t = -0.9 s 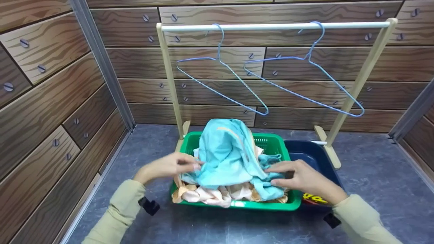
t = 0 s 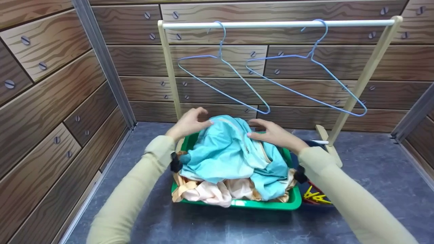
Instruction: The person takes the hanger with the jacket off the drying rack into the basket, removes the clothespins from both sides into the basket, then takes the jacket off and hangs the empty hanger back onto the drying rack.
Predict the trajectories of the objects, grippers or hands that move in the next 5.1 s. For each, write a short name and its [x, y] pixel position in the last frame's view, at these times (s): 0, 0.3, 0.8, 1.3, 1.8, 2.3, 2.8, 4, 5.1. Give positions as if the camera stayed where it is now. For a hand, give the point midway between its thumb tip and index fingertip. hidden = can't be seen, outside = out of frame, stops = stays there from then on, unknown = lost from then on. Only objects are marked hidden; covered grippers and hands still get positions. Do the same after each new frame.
turquoise jacket with peach stripe: [231, 155] [232, 155] [232, 155] [233, 156] [235, 162] [235, 168] [233, 163] [232, 158] [235, 163]
left hand: [217, 122] [229, 127] [234, 129] [230, 134] [227, 154] [229, 169] [224, 127] [223, 123] [224, 142]
right hand: [254, 131] [244, 131] [243, 132] [252, 134] [262, 153] [259, 170] [255, 145] [276, 145] [281, 150]

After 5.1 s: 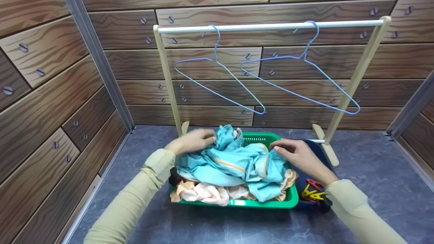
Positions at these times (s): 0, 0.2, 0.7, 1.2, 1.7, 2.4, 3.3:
left hand: [222, 143] [224, 131] [233, 134] [233, 136] [231, 146] [196, 180] unknown
right hand: [277, 150] [278, 151] [281, 153] [281, 154] [284, 153] [287, 169] unknown

